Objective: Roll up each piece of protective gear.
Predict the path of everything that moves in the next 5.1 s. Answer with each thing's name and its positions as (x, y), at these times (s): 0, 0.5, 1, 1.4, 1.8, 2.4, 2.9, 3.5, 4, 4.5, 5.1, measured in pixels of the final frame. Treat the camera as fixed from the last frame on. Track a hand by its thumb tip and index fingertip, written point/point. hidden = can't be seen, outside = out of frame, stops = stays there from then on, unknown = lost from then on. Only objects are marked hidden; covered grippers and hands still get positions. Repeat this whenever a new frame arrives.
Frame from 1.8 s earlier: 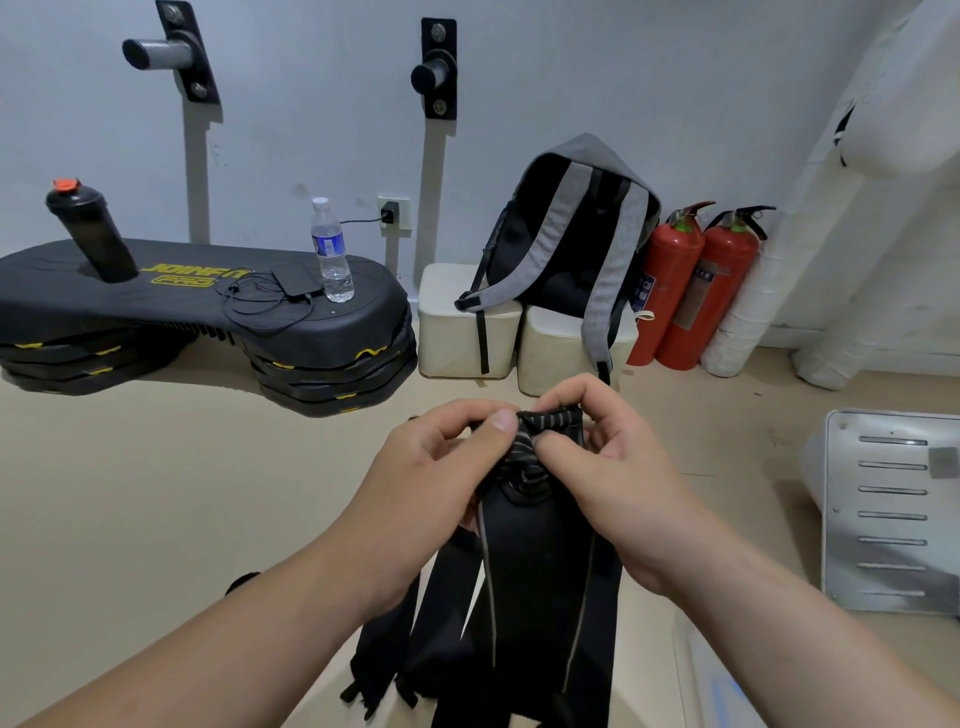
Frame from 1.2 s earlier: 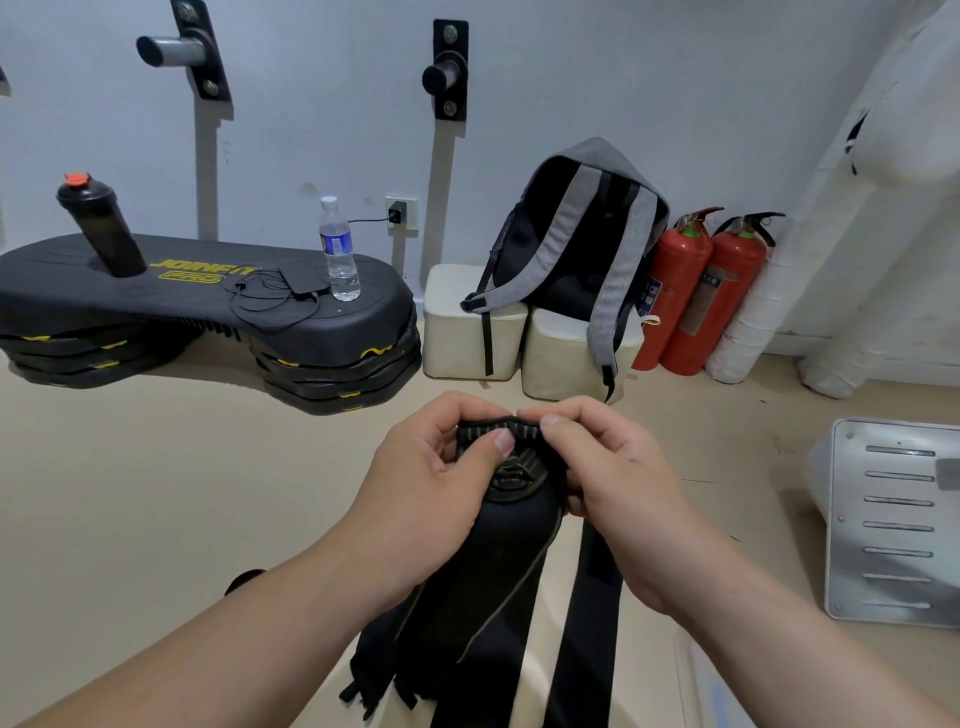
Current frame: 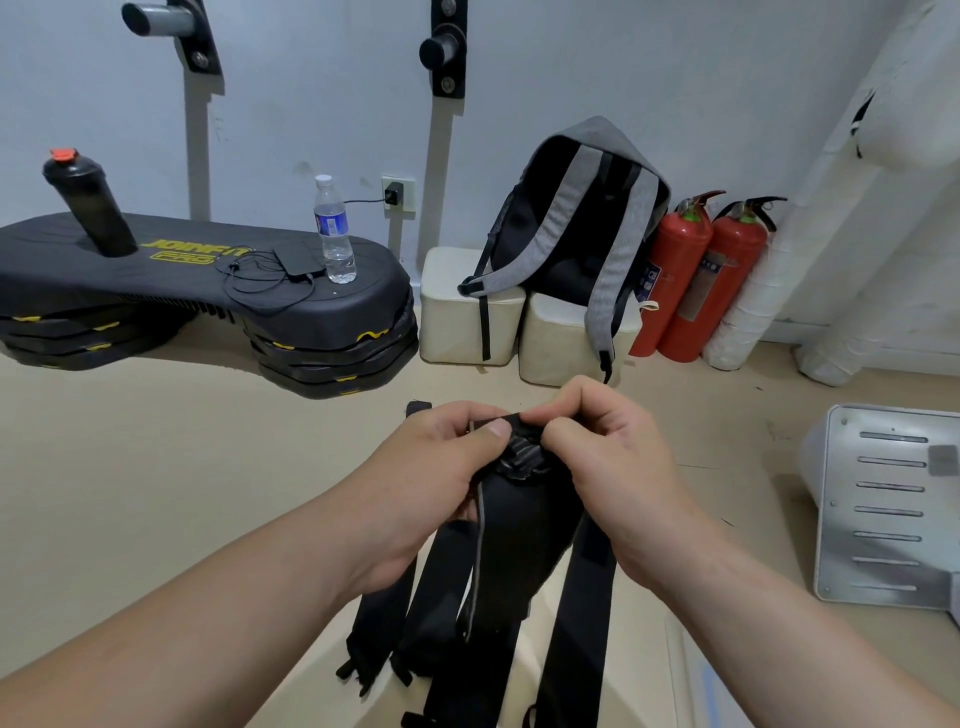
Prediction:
black wrist wrap with grey trim: (518, 510) (492, 509) (525, 525) (504, 487) (512, 496) (505, 475) (504, 502) (475, 503) (497, 491) (501, 481) (488, 490)
left hand: (503, 425)/(528, 433) (487, 418)/(520, 401) (493, 418)/(524, 395) (501, 395)/(516, 426) (501, 425)/(518, 398) (494, 406)/(503, 408) (485, 389)/(491, 404) (481, 381)/(478, 393) (487, 378)/(504, 423) (492, 442)/(500, 393) (471, 383)/(480, 431)
right hand: (541, 434)/(525, 434) (519, 407)/(499, 406) (518, 402)/(507, 412) (507, 413)/(513, 418) (520, 394)/(495, 407) (506, 403)/(489, 405) (501, 410)/(491, 416) (480, 408)/(438, 427) (491, 450)/(490, 410) (507, 386)/(474, 424) (483, 432)/(479, 405)

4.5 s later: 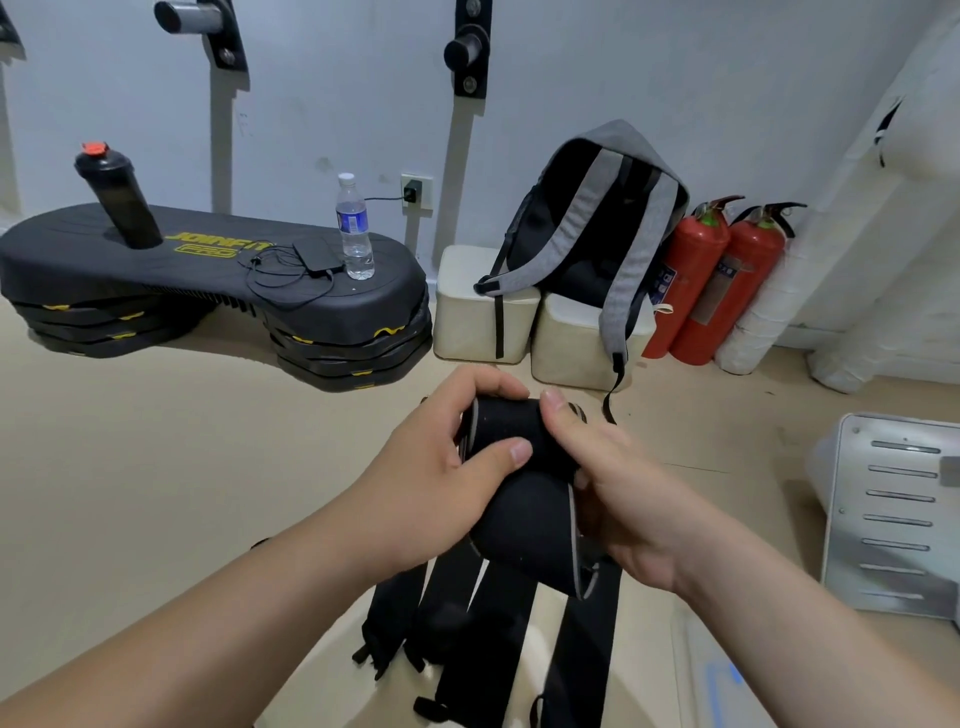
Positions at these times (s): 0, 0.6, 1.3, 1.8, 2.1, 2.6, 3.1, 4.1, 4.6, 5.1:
black wrist wrap with grey trim: (528, 483) (515, 492) (503, 473) (518, 454) (511, 451) (531, 413) (521, 410) (512, 457) (517, 441) (425, 498)
left hand: (520, 446)/(530, 400) (503, 390)/(508, 435) (511, 442)/(508, 390) (512, 430)/(510, 412) (505, 436)/(511, 387) (509, 444)/(511, 480) (506, 421)/(495, 471) (513, 428)/(501, 463) (514, 475)/(518, 417) (437, 510)/(412, 484)
right hand: (536, 393)/(501, 427) (513, 436)/(508, 410) (513, 423)/(504, 403) (526, 471)/(515, 399) (531, 392)/(489, 420) (543, 403)/(534, 399) (526, 416)/(524, 393) (495, 492)/(488, 438) (498, 490)/(499, 380) (439, 560)/(435, 473)

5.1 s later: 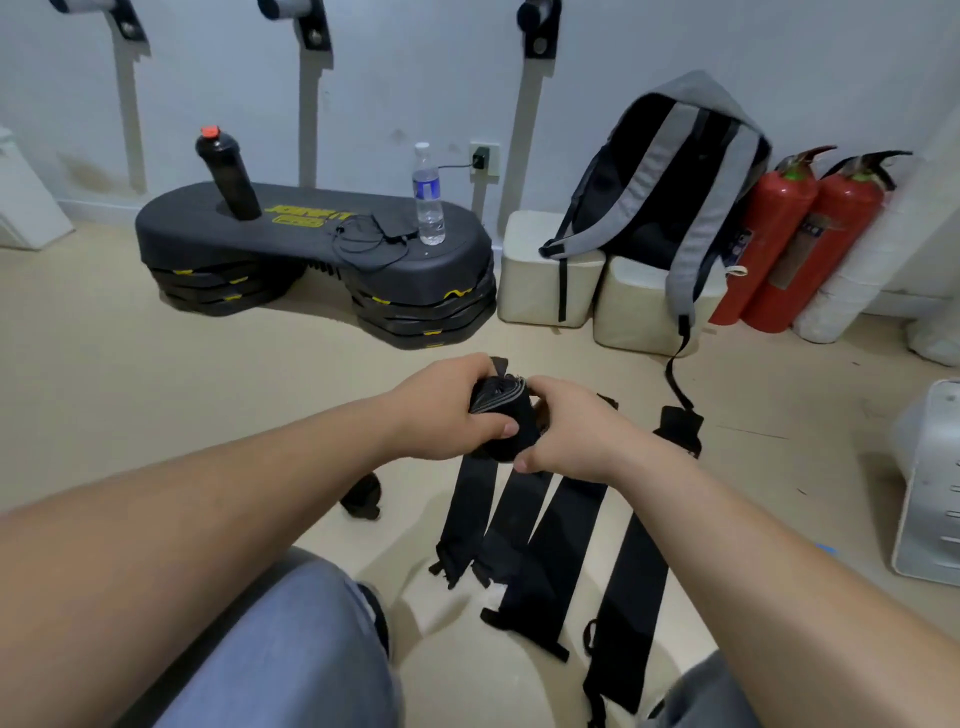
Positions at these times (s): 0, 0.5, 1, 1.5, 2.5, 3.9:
black wrist wrap with grey trim: (504, 416) (414, 468) (403, 470) (401, 466) (396, 455) hidden
black wrist wrap with small white label: (473, 495) (473, 495) (473, 495) (473, 495) (437, 399) (576, 326)
left hand: (514, 425)/(494, 400) (422, 474)/(398, 460) (401, 473)/(393, 461) (409, 472)/(408, 434) (453, 458)/(453, 462) (505, 359)/(521, 361)
right hand: (514, 466)/(511, 399) (443, 460)/(452, 456) (452, 468)/(447, 470) (474, 475)/(462, 472) (478, 462)/(472, 500) (566, 326)/(549, 343)

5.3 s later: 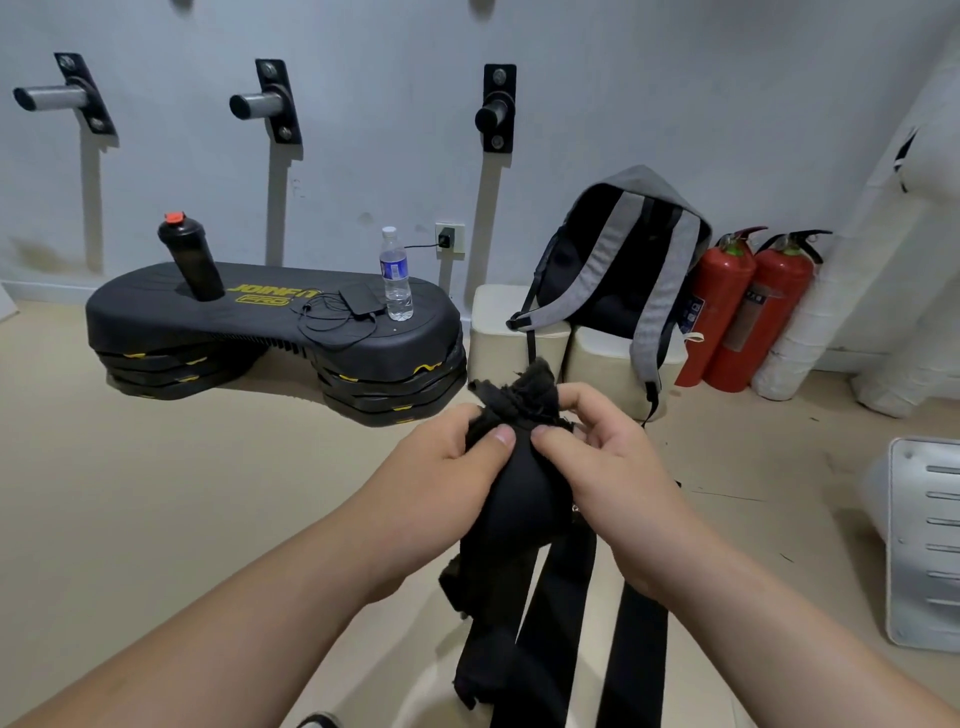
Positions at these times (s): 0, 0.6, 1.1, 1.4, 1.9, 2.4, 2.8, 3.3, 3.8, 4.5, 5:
black wrist wrap with small white label: (519, 495) (532, 542) (515, 507) (509, 548) (502, 540) (519, 541) (506, 564) (520, 526) (507, 549) (491, 506) (534, 516)
left hand: (507, 424)/(528, 442) (497, 427)/(542, 405) (511, 418)/(526, 416) (517, 430)/(535, 419) (506, 430)/(509, 424) (503, 437)/(526, 413) (500, 449)/(521, 440) (520, 440)/(527, 461) (512, 442)/(528, 423) (514, 434)/(522, 409) (496, 390)/(519, 430)
right hand: (533, 433)/(514, 417) (559, 418)/(549, 421) (564, 389)/(513, 409) (544, 400)/(518, 406) (519, 439)/(507, 428) (524, 435)/(516, 418) (529, 415)/(492, 432) (531, 452)/(513, 434) (526, 413)/(506, 433) (538, 393)/(503, 411) (518, 434)/(508, 422)

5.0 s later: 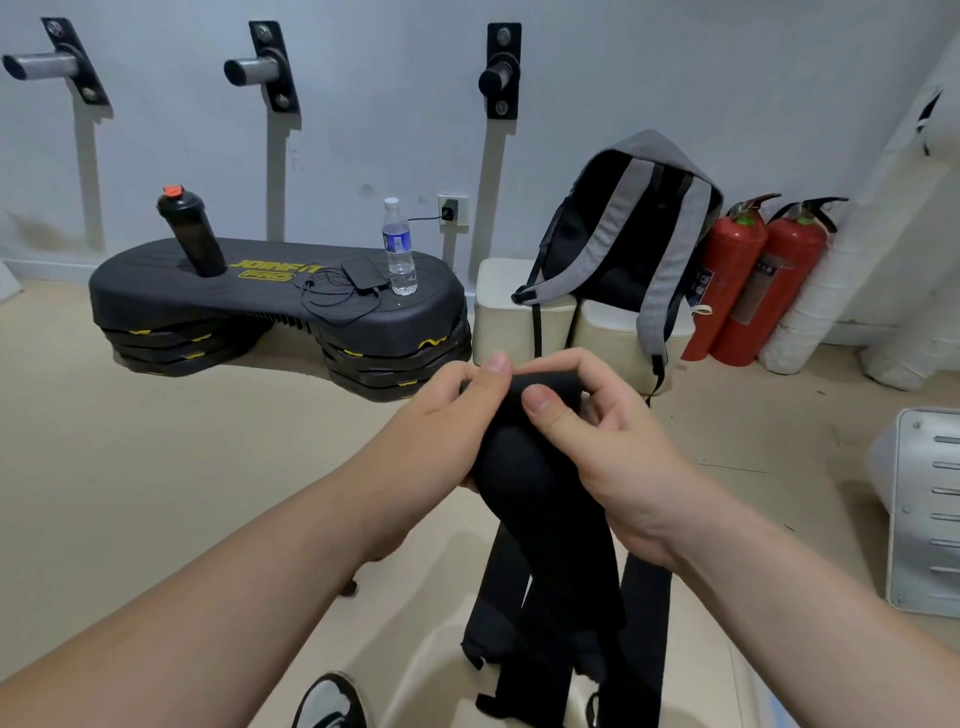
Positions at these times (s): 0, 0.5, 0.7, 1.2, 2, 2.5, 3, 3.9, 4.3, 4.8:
black wrist wrap with small white label: (543, 480) (504, 463) (523, 484) (514, 504) (509, 482) (513, 493) (515, 474) (509, 474) (526, 459) (523, 477)
left hand: (506, 352)/(528, 394) (515, 398)/(523, 365) (522, 400)/(524, 377) (494, 385)/(515, 400) (499, 359)/(495, 402) (537, 410)/(524, 391) (521, 450)/(523, 396) (539, 438)/(521, 380) (545, 385)/(527, 362) (518, 371)/(520, 382)
right hand: (528, 397)/(517, 385) (538, 353)/(501, 385) (535, 364)/(497, 392) (521, 406)/(505, 405) (535, 356)/(460, 391) (530, 361)/(477, 401) (536, 421)/(525, 384) (531, 373)/(466, 408) (544, 350)/(492, 375) (528, 381)/(502, 391)

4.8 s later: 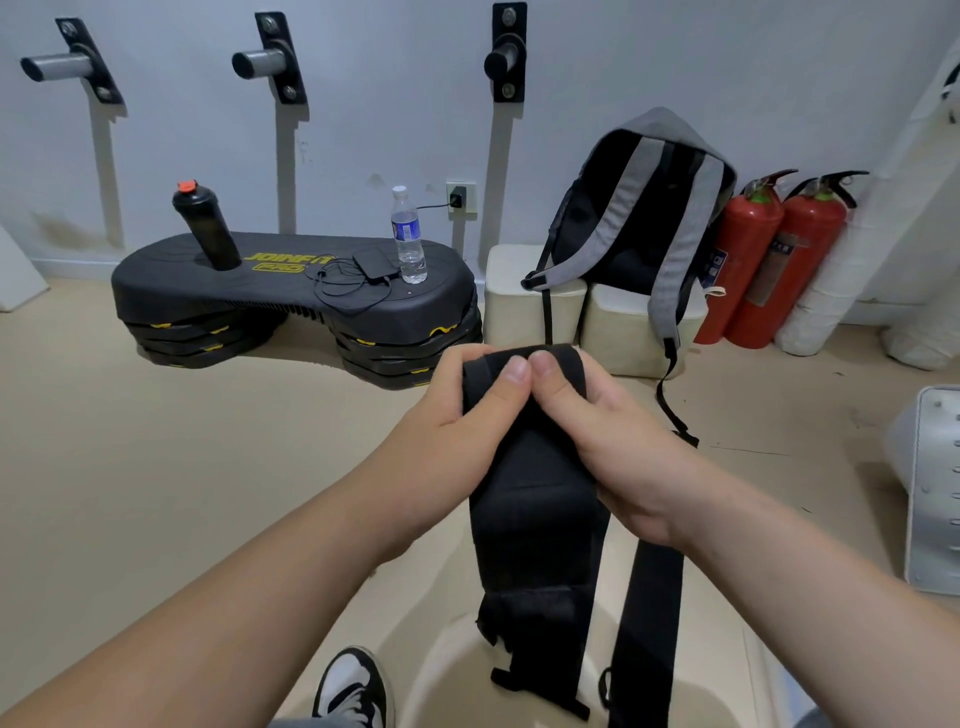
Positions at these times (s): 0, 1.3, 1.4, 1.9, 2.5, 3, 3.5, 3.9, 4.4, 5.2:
black wrist wrap with small white label: (528, 450) (516, 410) (515, 403) (512, 408) (504, 399) (529, 405) (545, 420) (584, 413) (673, 416) (436, 477)
left hand: (521, 346)/(525, 359) (516, 371)/(513, 358) (513, 371)/(508, 351) (501, 415)/(513, 351) (504, 377)/(503, 366) (521, 436)/(535, 364) (567, 480)/(561, 388) (608, 454)/(601, 399) (709, 463)/(685, 404) (454, 479)/(420, 468)
right hand: (532, 357)/(508, 369) (552, 431)/(523, 345) (536, 403)/(504, 355) (518, 408)/(504, 370) (508, 389)/(488, 374) (536, 360)/(506, 355) (531, 460)/(533, 337) (561, 375)/(557, 393) (658, 380)/(660, 397) (461, 463)/(487, 480)

